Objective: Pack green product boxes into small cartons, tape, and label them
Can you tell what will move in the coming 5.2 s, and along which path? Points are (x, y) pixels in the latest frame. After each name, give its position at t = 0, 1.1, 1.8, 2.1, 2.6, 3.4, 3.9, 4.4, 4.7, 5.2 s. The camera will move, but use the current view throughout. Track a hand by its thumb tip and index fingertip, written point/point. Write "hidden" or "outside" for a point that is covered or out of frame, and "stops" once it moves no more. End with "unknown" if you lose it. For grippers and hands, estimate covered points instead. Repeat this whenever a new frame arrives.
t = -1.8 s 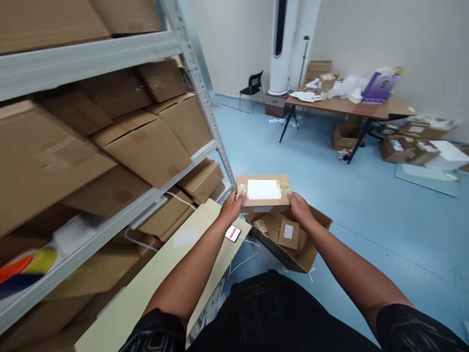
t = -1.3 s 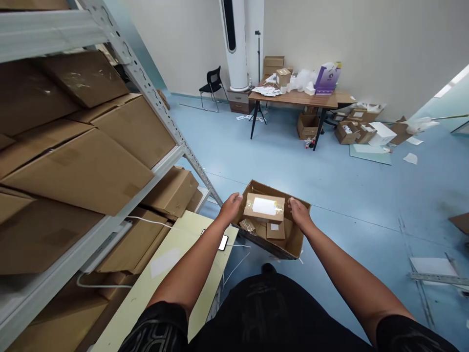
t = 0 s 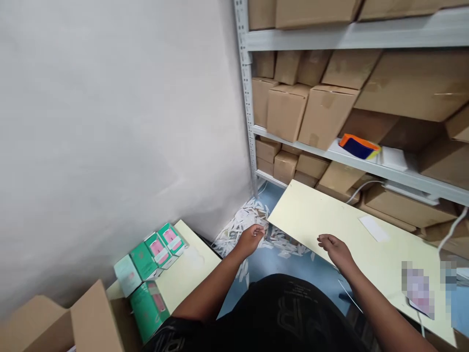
green product box: (149, 309) (126, 304) (155, 298) (144, 298) (152, 270) (291, 204) (331, 190) (324, 190) (324, 191) (329, 193)
left hand: (264, 232)/(265, 230) (168, 303)/(144, 305) (186, 297)/(181, 298) (188, 299)/(172, 295) (187, 280)/(185, 271) (275, 221)/(273, 216) (308, 204)/(308, 189) (313, 204)/(324, 193) (311, 202)/(322, 194) (304, 208)/(312, 204)
right hand: (321, 238)/(317, 239) (210, 245)/(214, 247) (183, 277)/(192, 275) (168, 284)/(173, 276) (179, 255)/(185, 252) (296, 202)/(293, 203) (319, 224)/(321, 218) (313, 210)/(321, 199) (315, 211)/(323, 202) (314, 213)/(325, 208)

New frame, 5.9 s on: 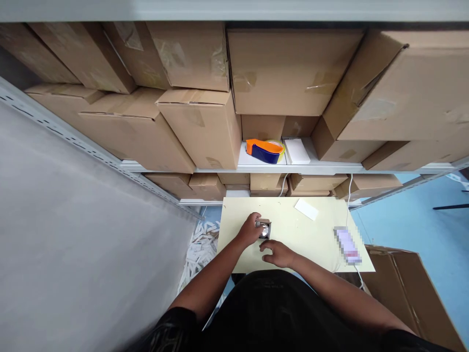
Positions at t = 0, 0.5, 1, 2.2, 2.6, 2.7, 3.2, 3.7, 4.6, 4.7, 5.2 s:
pale blue bottle: (265, 231) (262, 227) (261, 231) (268, 230) (268, 230) (268, 228) (274, 215) (281, 219) (300, 223) (299, 227) (289, 239)
left hand: (260, 228)/(261, 217) (256, 233)/(257, 222) (262, 246)/(263, 221) (267, 245)/(266, 222) (272, 245)/(269, 219) (270, 244)/(267, 220) (270, 239)/(264, 218) (267, 238)/(261, 216) (308, 249)/(303, 232) (308, 254)/(303, 235) (290, 266)/(287, 243)
right hand: (265, 258)/(262, 253) (262, 235)/(266, 227) (262, 240)/(264, 231) (269, 237)/(272, 228) (271, 238)/(274, 229) (270, 236)/(272, 226) (278, 213)/(283, 202) (290, 201)/(295, 196) (326, 210)/(304, 202) (327, 215)/(302, 209) (305, 235)/(294, 220)

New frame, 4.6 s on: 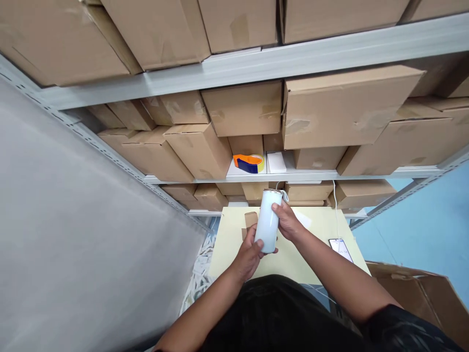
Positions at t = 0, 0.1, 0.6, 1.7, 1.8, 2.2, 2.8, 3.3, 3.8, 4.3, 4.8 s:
green product box: (250, 226) (250, 226) (250, 226) (249, 234) (250, 233) (250, 233) (256, 233) (258, 234) (255, 234) stops
pale blue bottle: (268, 221) (267, 224) (254, 238) (265, 228) (259, 226) (256, 231) (257, 237) hidden hidden hidden hidden
left hand: (260, 237)/(266, 227) (259, 241)/(266, 230) (244, 250)/(253, 237) (250, 245)/(250, 228) (253, 246)/(251, 226) (252, 245)/(251, 226) (248, 241)/(249, 222) (249, 237)/(254, 226) (248, 236)/(253, 228) (250, 239)/(252, 230) (251, 244)/(252, 232)
right hand: (274, 204)/(266, 201) (274, 208)/(263, 206) (254, 223)/(256, 215) (268, 224)/(279, 215) (260, 225)/(270, 214) (255, 239)/(257, 224) (262, 240)/(263, 226) (262, 239)/(265, 226) (262, 228)/(258, 225) (262, 239)/(258, 228) (261, 243)/(258, 232)

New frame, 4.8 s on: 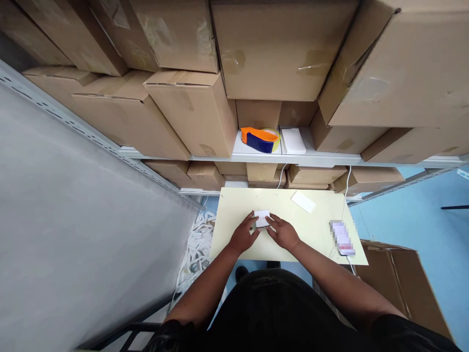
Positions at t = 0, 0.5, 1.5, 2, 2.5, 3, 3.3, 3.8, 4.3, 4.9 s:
green product box: (262, 220) (262, 224) (230, 194) stops
orange and blue tape dispenser: (260, 140) (260, 140) (260, 140) (260, 140) (260, 140) (260, 140) (256, 142) (279, 191) (304, 234) (313, 237)
left hand: (259, 230)/(259, 218) (262, 237)/(256, 222) (228, 209)/(228, 203) (243, 232)/(243, 231) (263, 237)/(261, 234) (263, 240)/(259, 239) (248, 253)/(248, 251) (235, 255)/(235, 253) (249, 261)/(249, 257) (259, 307)/(257, 300)
right hand: (268, 229)/(265, 217) (268, 237)/(264, 224) (238, 211)/(242, 204) (267, 233)/(267, 231) (288, 235)/(286, 233) (292, 209)/(289, 201) (263, 155)/(264, 140) (286, 206)/(285, 197) (307, 245)/(304, 240) (302, 256)/(298, 246)

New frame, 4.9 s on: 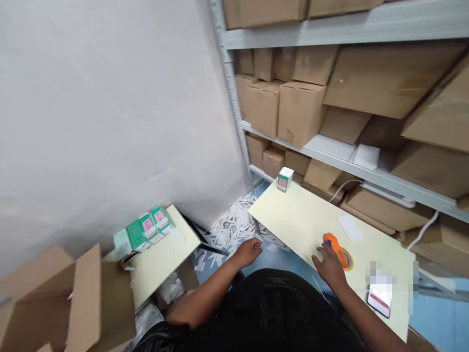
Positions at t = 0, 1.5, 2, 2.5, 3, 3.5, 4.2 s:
small folding carton with white stickers: hidden outside outside outside outside (98, 276) (271, 208)
left hand: (262, 249)/(262, 247) outside unknown
right hand: (315, 255)/(316, 250) (81, 294)/(89, 289) outside outside outside (175, 259)/(184, 244) (294, 227)/(297, 223)

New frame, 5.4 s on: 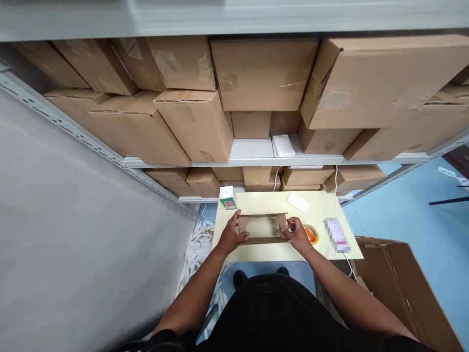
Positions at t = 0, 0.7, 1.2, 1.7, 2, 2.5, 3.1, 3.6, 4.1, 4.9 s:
orange and blue tape dispenser: (310, 235) (310, 235) (310, 235) (302, 230) (306, 221) (261, 221) (260, 223) (270, 222) (270, 221) (284, 220)
small folding carton with white stickers: (262, 228) (260, 223) (261, 223) (263, 224) (262, 225) (254, 233) (258, 233) (259, 231) (260, 229) (264, 226)
left hand: (247, 233)/(239, 210) (237, 224)/(242, 218) (245, 223)/(245, 213) (245, 224)/(247, 217) (245, 225)/(247, 217) (238, 216)/(244, 220) (242, 219)/(242, 222) (237, 222)/(239, 224) (237, 221)/(238, 218) (258, 231)/(253, 210)
right hand: (283, 229)/(287, 224) (284, 225)/(285, 215) (282, 218)/(283, 211) (299, 235)/(301, 235) (309, 222)/(307, 229) (259, 221)/(269, 226) (257, 223)/(269, 226) (266, 220)/(278, 225) (265, 219)/(278, 224) (279, 217)/(292, 223)

